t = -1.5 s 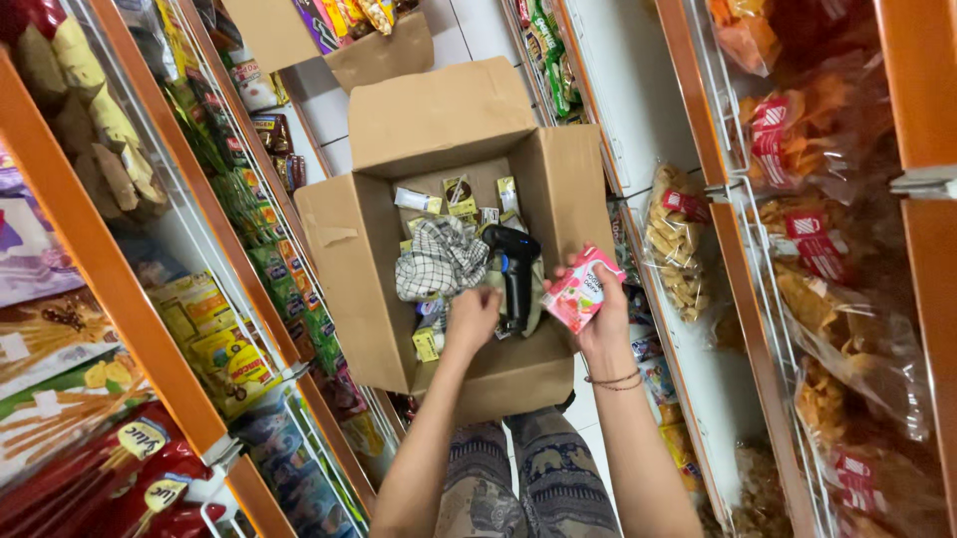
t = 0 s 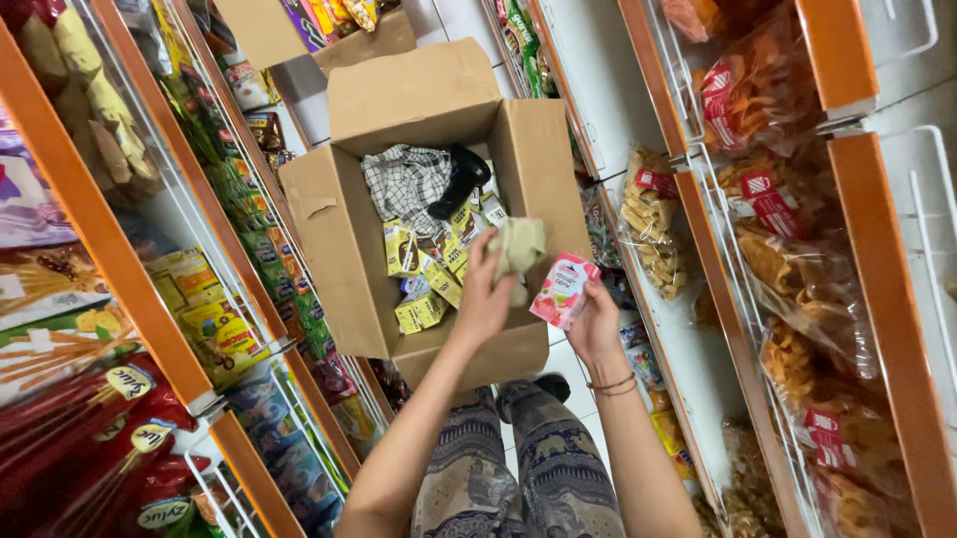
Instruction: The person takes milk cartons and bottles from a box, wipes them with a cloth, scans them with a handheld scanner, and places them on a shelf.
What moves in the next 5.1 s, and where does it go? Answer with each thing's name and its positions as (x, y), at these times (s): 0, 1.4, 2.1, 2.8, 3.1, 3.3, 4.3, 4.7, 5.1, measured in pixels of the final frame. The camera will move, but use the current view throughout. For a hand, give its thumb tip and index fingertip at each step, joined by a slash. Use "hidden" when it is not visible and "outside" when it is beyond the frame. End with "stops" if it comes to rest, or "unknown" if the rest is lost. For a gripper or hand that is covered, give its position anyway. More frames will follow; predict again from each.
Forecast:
pink yogurt drink carton: (564, 290) (725, 333) (661, 302) (594, 297) (647, 292) (675, 272) (634, 285) (677, 308) (612, 310)
light green cloth: (517, 251) (594, 424) (630, 357) (584, 275) (605, 300) (621, 373) (562, 313) (570, 339) (523, 320)
left hand: (510, 280)/(518, 256) (578, 423)/(585, 375) (602, 376)/(634, 323) (619, 312)/(597, 256) (592, 320)/(598, 296) (598, 380)/(597, 340) (584, 327)/(580, 296) (567, 343)/(561, 320) (534, 326)/(502, 296)
right hand: (589, 282)/(570, 259) (813, 311)/(715, 241) (675, 298)/(647, 270) (621, 300)/(596, 271) (640, 291)/(628, 244) (703, 253)/(658, 207) (588, 313)/(649, 250) (612, 309)/(713, 283) (584, 319)/(613, 287)

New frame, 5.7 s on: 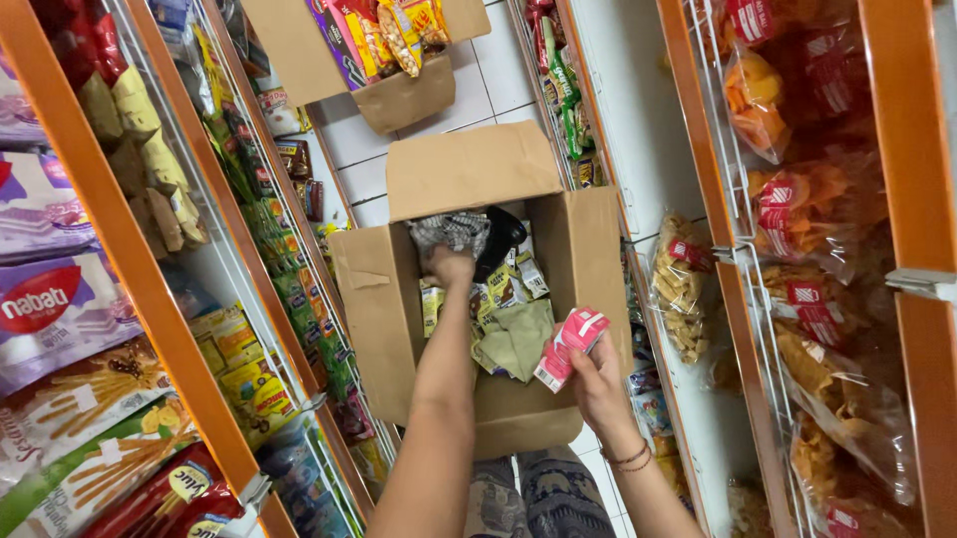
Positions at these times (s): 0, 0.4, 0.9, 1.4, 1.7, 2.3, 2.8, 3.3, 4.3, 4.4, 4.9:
pink yogurt drink carton: (571, 347) (584, 324) hidden hidden hidden (706, 439) (735, 415) (743, 424) (654, 376) (642, 359) (613, 340)
black-and-white checkered cloth: (449, 235) (463, 298) hidden hidden hidden outside outside outside (520, 336) (505, 327) (500, 355)
left hand: (469, 244)/(446, 237) (458, 303)/(444, 296) (630, 421)/(629, 372) outside/(751, 512) outside (660, 474)/(630, 406) outside (636, 482)/(668, 436) (526, 330)/(491, 291) (524, 330)/(503, 301) (468, 260)/(465, 250)
right hand: (577, 348)/(575, 319) (596, 317)/(584, 299) (625, 371)/(595, 326) (706, 432)/(653, 363) (722, 446)/(666, 376) (746, 500)/(672, 395) (722, 466)/(720, 377) (768, 461)/(675, 377) (682, 378)/(668, 331) (665, 359)/(662, 318) (631, 334)/(624, 309)

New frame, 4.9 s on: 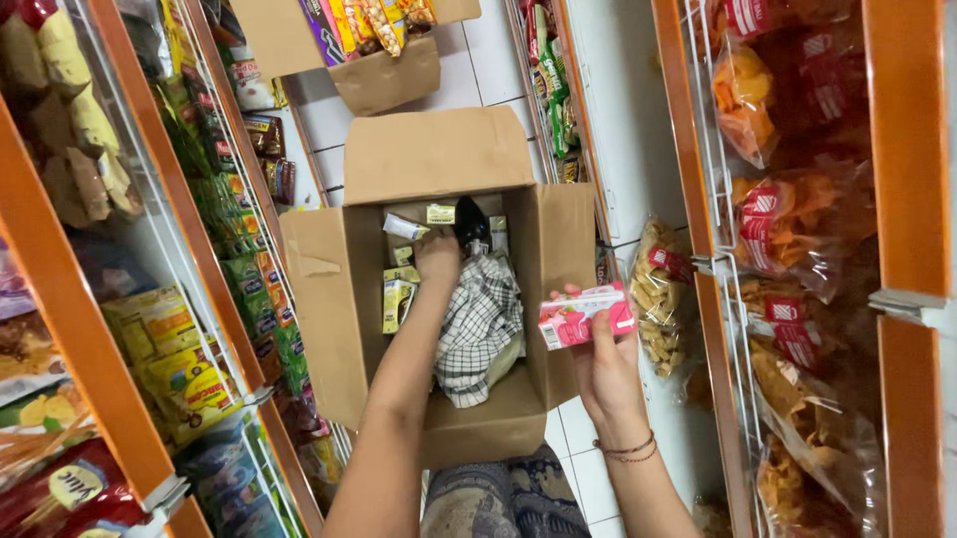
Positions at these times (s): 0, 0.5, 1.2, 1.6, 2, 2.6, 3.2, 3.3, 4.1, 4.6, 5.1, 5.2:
pink yogurt drink carton: (585, 315) (589, 313) (630, 340) (655, 380) outside outside hidden hidden hidden hidden hidden hidden
black handheld barcode scanner: (468, 224) (478, 243) outside outside (586, 506) outside outside hidden hidden hidden hidden hidden
left hand: (448, 244)/(445, 234) (483, 278)/(459, 254) outside/(544, 482) outside/(532, 518) outside/(564, 501) outside outside outside unknown
right hand: (603, 309)/(598, 285) (605, 303)/(605, 281) (645, 328)/(655, 303) (666, 362)/(681, 335) outside/(787, 499) outside unknown

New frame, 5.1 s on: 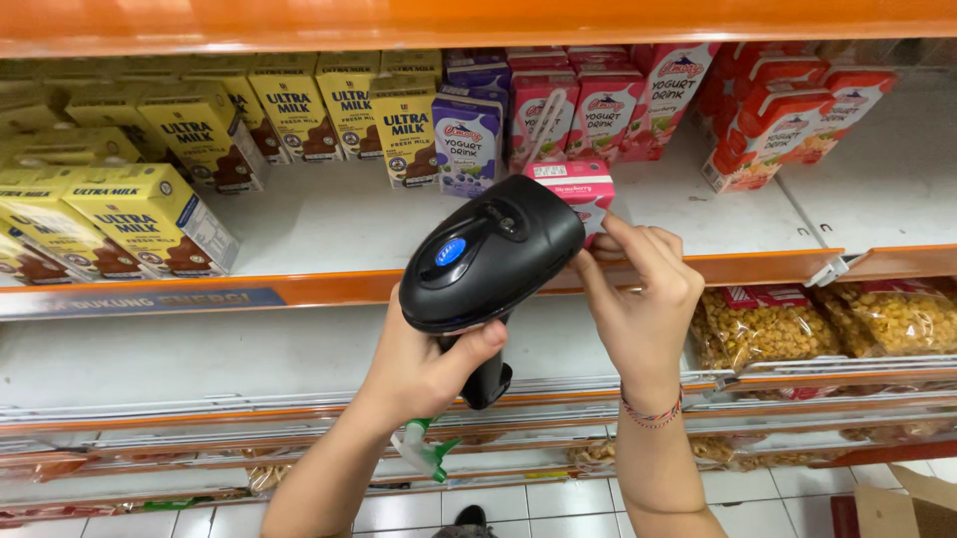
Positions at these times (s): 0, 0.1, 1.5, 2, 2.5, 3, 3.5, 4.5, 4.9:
black handheld barcode scanner: (489, 259) (483, 264) outside outside outside outside outside outside outside
left hand: (509, 331)/(496, 296) (504, 337)/(491, 312) outside outside outside outside outside outside outside
right hand: (579, 251)/(603, 216) (578, 250)/(605, 218) outside outside outside outside outside outside outside/(125, 506)

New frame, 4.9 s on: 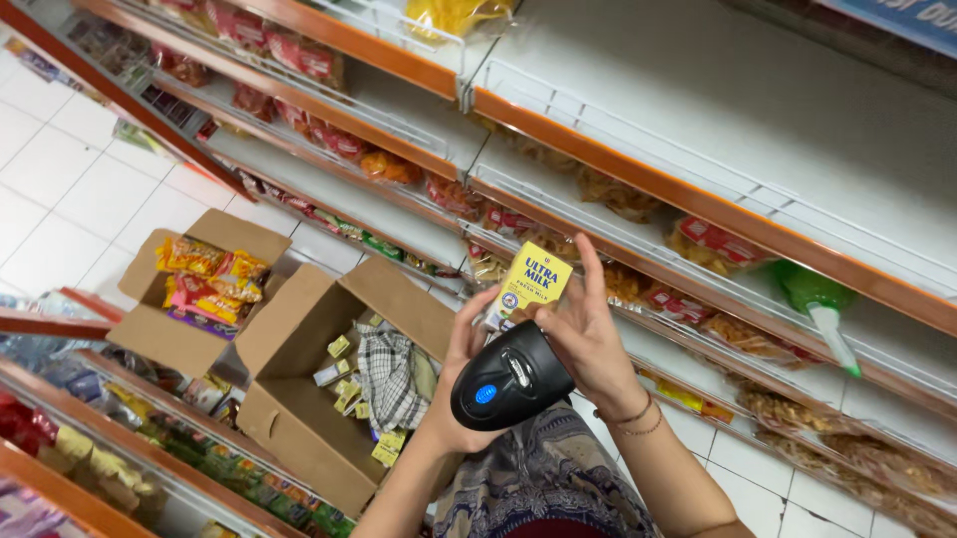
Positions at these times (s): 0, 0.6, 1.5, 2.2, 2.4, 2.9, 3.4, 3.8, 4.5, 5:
black-and-white checkered cloth: (387, 377) (387, 377) (387, 377) (387, 377) (387, 377) (387, 377) (387, 377) (387, 377) (404, 349) (374, 336)
black handheld barcode scanner: (511, 377) (750, 299) outside outside outside outside (498, 256) (388, 369) (352, 364) (334, 354)
yellow Ultra Milk carton: (528, 287) (743, 257) outside outside outside outside stops
left hand: (531, 405)/(528, 357) (698, 344)/(729, 282) outside outside outside (896, 102)/(916, 2) (510, 304)/(499, 274) (418, 387)/(391, 371) (386, 373)/(357, 359) (388, 365)/(372, 339)
right hand: (541, 315)/(580, 238) (765, 268)/(810, 225) outside outside outside outside (574, 199)/(582, 170) (434, 313)/(426, 304) (423, 368)/(414, 329) (396, 336)/(391, 323)

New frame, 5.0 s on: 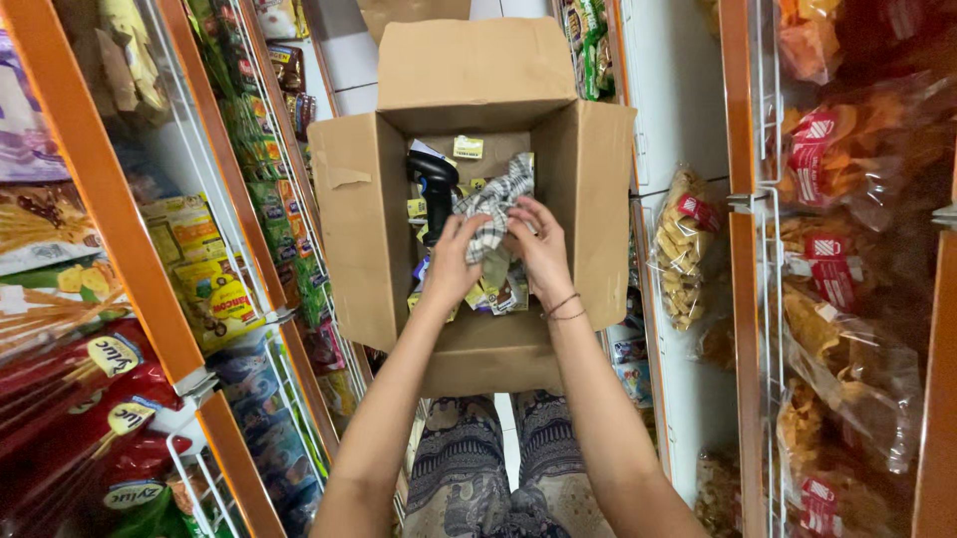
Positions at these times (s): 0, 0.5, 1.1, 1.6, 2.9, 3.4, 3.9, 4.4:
black-and-white checkered cloth: (495, 212) (445, 158) (456, 235) (456, 235) hidden hidden hidden hidden
yellow Ultra Milk carton: hidden (496, 256) (566, 267) (952, 507) hidden hidden hidden hidden
left hand: (481, 258)/(491, 214) (467, 231)/(456, 181) (547, 295)/(541, 265) outside/(861, 425) unknown
right hand: (511, 227)/(516, 206) (496, 275)/(519, 243) (572, 275)/(580, 238) outside unknown

